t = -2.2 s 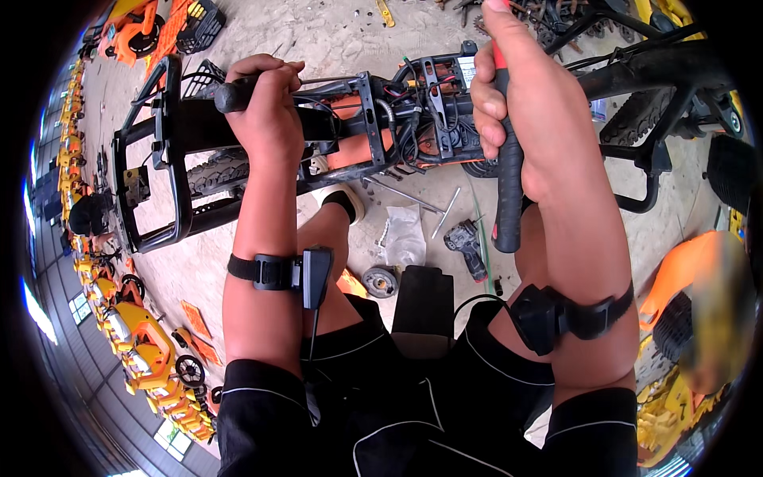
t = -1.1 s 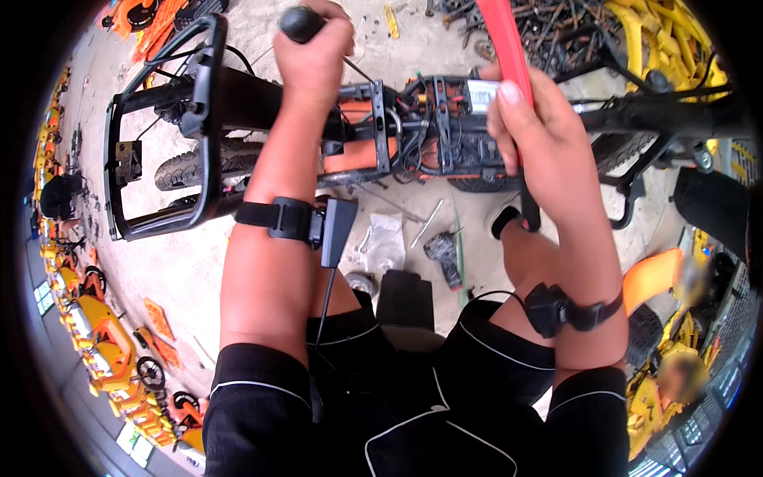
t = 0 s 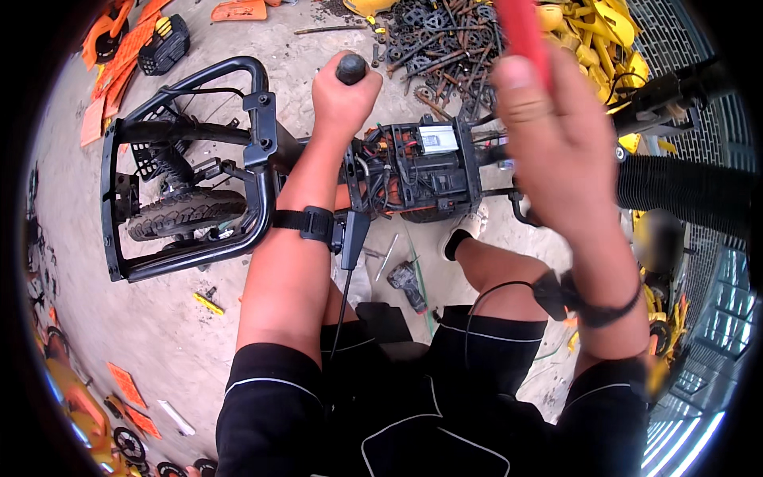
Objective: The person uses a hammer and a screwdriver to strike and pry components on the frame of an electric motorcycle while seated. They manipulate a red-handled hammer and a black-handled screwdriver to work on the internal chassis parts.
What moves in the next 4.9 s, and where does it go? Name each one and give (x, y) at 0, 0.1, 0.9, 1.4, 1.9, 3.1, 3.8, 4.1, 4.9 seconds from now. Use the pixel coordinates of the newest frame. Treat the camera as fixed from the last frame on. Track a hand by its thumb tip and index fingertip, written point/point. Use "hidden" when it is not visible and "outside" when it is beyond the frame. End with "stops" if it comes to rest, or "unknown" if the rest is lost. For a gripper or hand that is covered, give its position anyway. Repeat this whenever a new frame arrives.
red-handled claw hammer: (527, 48) (460, 100) (559, 220) (442, 87) (535, 224) (460, 73) (568, 192) (590, 201) (510, 28)
black-handled screwdriver: (351, 69) (359, 65) (339, 60) (334, 62) (345, 57) (341, 61) (349, 59) (355, 57) (359, 63)
right hand: (496, 64)/(499, 69) (445, 116)/(464, 117) (475, 67)/(480, 55) (453, 91)/(456, 99) (473, 66)/(465, 63) (470, 40)/(467, 58) (496, 51)/(494, 49) (465, 38)/(484, 45) (457, 62)/(475, 69)

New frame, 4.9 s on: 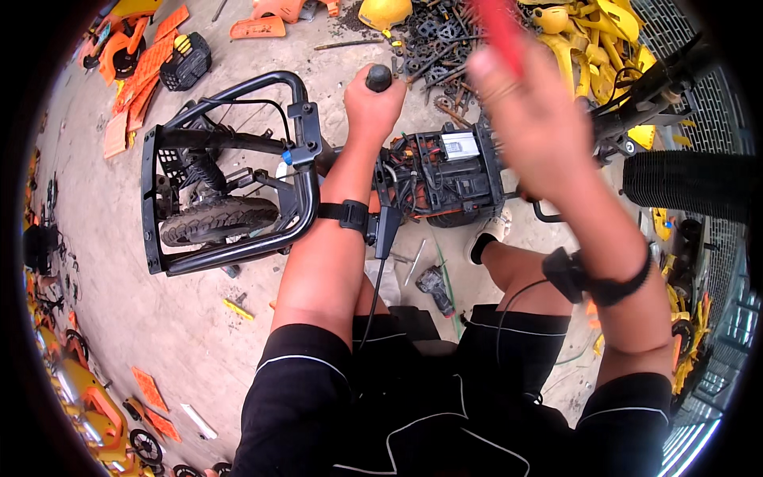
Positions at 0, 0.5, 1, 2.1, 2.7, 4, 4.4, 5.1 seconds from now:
red-handled claw hammer: (505, 42) (483, 46) (518, 49) (459, 95) (547, 79) (477, 171) (469, 173) (483, 139)
black-handled screwdriver: (378, 79) (374, 82) (377, 81) (377, 82) (362, 81) (335, 90) (328, 82) (360, 74)
left hand: (396, 83)/(392, 85) (393, 84)/(389, 86) (393, 86)/(388, 87) (395, 84)/(388, 86) (385, 85)/(381, 87) (365, 89)/(360, 80) (353, 81)/(353, 83) (379, 77)/(379, 80)
right hand: (465, 75)/(481, 79) (463, 72)/(481, 73) (470, 77)/(484, 78) (466, 90)/(483, 86) (509, 91)/(518, 74) (476, 178)/(481, 186) (469, 178)/(471, 184) (480, 147)/(471, 152)

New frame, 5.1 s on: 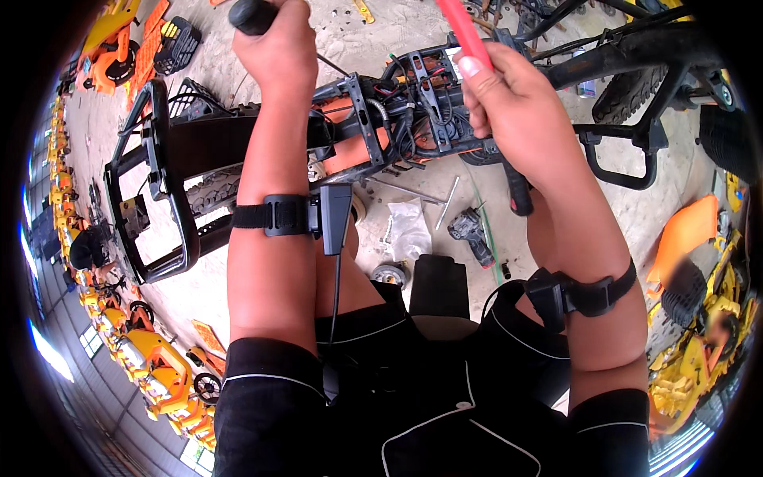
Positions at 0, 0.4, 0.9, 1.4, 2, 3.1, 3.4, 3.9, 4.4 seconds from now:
red-handled claw hammer: (475, 50) (468, 38) outside outside hidden hidden hidden hidden outside
black-handled screwdriver: (256, 17) (264, 26) (291, 14) (306, 1) outside outside outside outside outside
left hand: (287, 7)/(289, 10) (293, 13)/(293, 17) (314, 7)/(311, 9) outside/(319, 3) outside outside stops
right hand: (465, 63)/(462, 72) (458, 69)/(462, 73) (270, 9)/(354, 5) outside outside unknown

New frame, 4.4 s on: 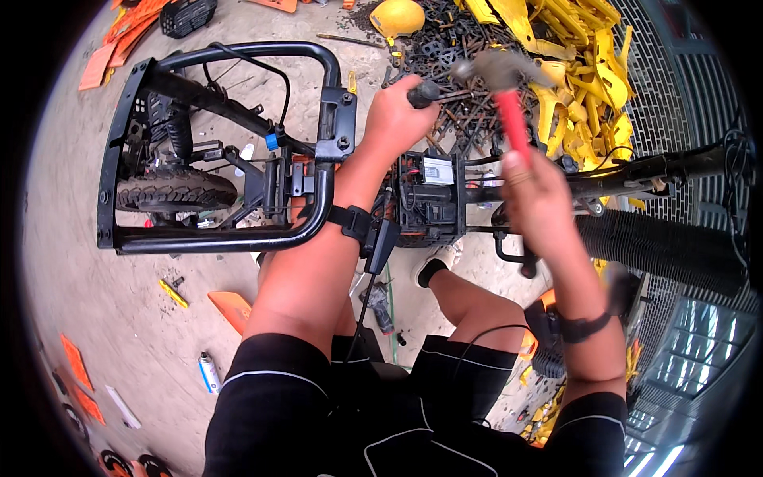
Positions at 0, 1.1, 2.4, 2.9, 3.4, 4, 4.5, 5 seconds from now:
red-handled claw hammer: (516, 136) (596, 129) (632, 201) (546, 154) (623, 104) (517, 148) (521, 128) (645, 99)
black-handled screwdriver: (421, 94) (431, 103) (445, 112) (422, 99) (417, 100) (432, 100) (425, 96) (418, 95)
left hand: (427, 102)/(418, 97) (438, 112)/(432, 98) (443, 117)/(435, 107) (431, 107)/(421, 94) (426, 106)/(417, 96) (435, 102)/(428, 92) (436, 104)/(427, 92) (428, 102)/(418, 92)
right hand: (523, 146)/(514, 171) (601, 136)/(567, 160) (621, 209)/(591, 201) (553, 190)/(542, 202) (614, 146)/(594, 163) (535, 173)/(540, 176) (531, 162)/(535, 175) (622, 143)/(599, 166)

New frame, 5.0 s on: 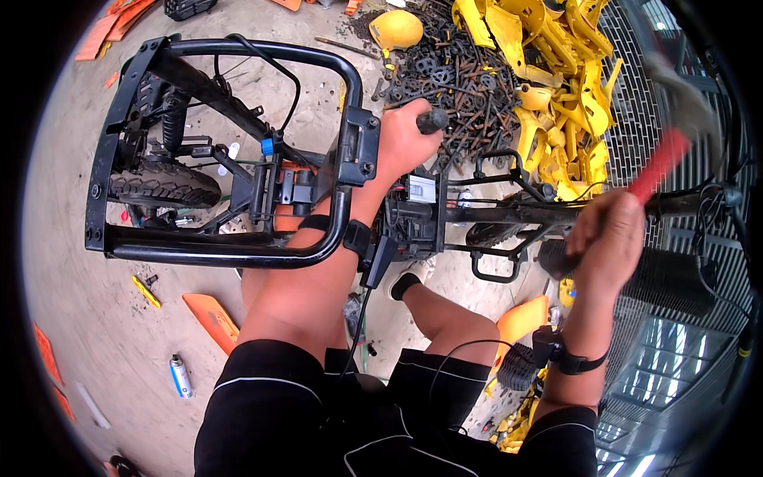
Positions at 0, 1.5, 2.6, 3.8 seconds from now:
red-handled claw hammer: (651, 179) (584, 165) (535, 185) (417, 213)
black-handled screwdriver: (430, 120) (431, 122) (438, 125) (398, 175)
left hand: (439, 129)/(431, 117) (438, 129)/(428, 118) (443, 132)/(434, 121) (416, 107)/(419, 104)
right hand: (616, 195)/(593, 212) (571, 185)/(558, 207) (533, 199)/(536, 212) (449, 121)/(450, 109)

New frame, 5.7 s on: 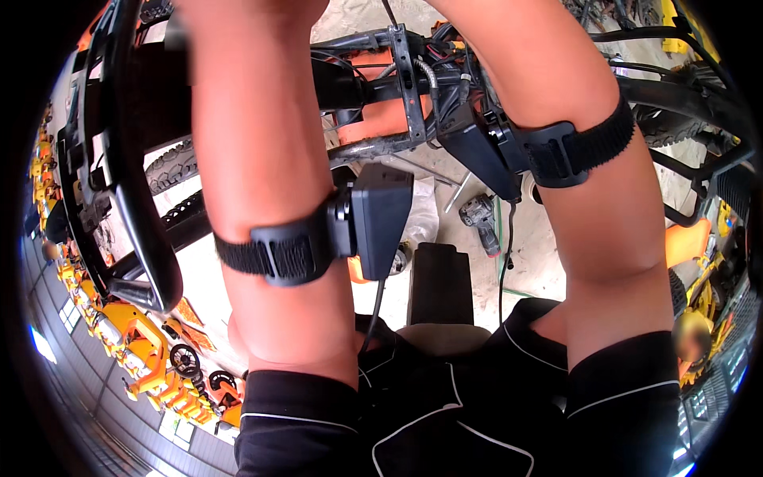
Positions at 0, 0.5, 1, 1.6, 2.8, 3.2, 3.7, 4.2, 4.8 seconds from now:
red-handled claw hammer: (515, 80) (515, 80) (515, 80) (515, 80) (515, 80) (515, 80) (518, 104) (653, 90) hidden

